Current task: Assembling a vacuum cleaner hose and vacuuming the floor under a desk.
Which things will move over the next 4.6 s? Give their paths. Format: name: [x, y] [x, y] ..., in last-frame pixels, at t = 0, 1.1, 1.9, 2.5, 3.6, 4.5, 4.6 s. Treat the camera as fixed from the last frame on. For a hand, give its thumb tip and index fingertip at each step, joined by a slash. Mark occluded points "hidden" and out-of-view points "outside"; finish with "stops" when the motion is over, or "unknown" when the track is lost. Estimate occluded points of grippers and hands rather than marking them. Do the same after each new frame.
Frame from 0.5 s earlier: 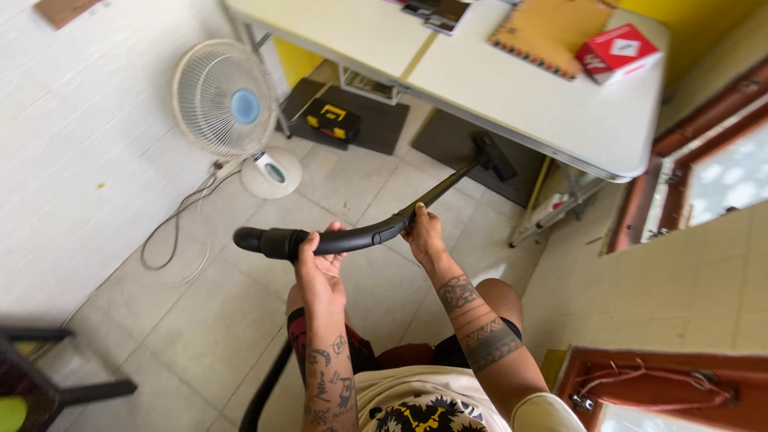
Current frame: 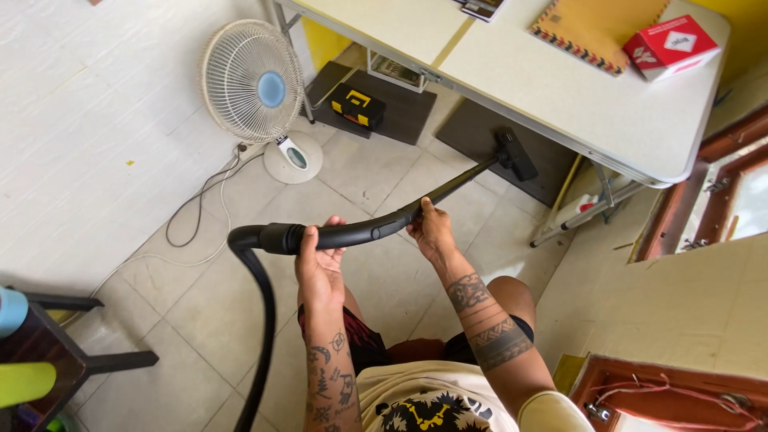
black vacuum wand with hose and floor nozzle: [408, 214] [383, 207] [353, 209] [346, 216] [337, 209] [353, 220] [354, 220]
left hand: [309, 230]/[320, 226] [210, 225]/[233, 207] [189, 206]/[223, 190] [206, 180]/[245, 182] [206, 187]/[241, 188] [213, 219]/[251, 199] [215, 223]/[249, 201]
right hand: [427, 197]/[417, 209] [399, 211]/[407, 187] [375, 218]/[379, 198] [394, 236]/[394, 218] [383, 221]/[384, 203] [387, 242]/[394, 210] [387, 244]/[394, 209]

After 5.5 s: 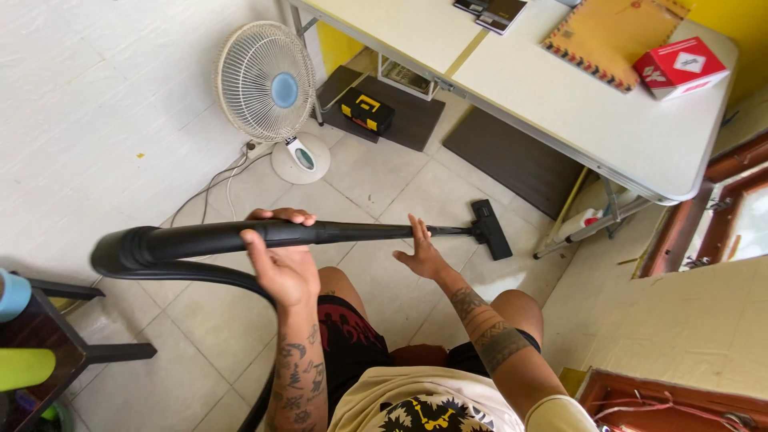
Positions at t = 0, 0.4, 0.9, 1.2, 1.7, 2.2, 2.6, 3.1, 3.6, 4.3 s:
black vacuum wand with hose and floor nozzle: [366, 232] [353, 240] [413, 242] [375, 240] [356, 239] [414, 233] [353, 232] [370, 243] [406, 226] [373, 227]
left hand: [241, 234]/[269, 214] [220, 248]/[252, 224] [321, 250]/[339, 231] [249, 252]/[275, 221] [235, 247]/[253, 212] [350, 235]/[349, 211] [237, 237]/[246, 200] [278, 253]/[269, 220] [346, 238]/[335, 195] [303, 215]/[281, 205]
right hand: [396, 254]/[412, 214] [389, 267]/[408, 222] [439, 261]/[454, 224] [407, 266]/[422, 223] [397, 271]/[405, 224] [438, 258]/[452, 220] [388, 266]/[401, 219] [408, 271]/[412, 230] [433, 255]/[446, 217] [408, 259]/[416, 222]

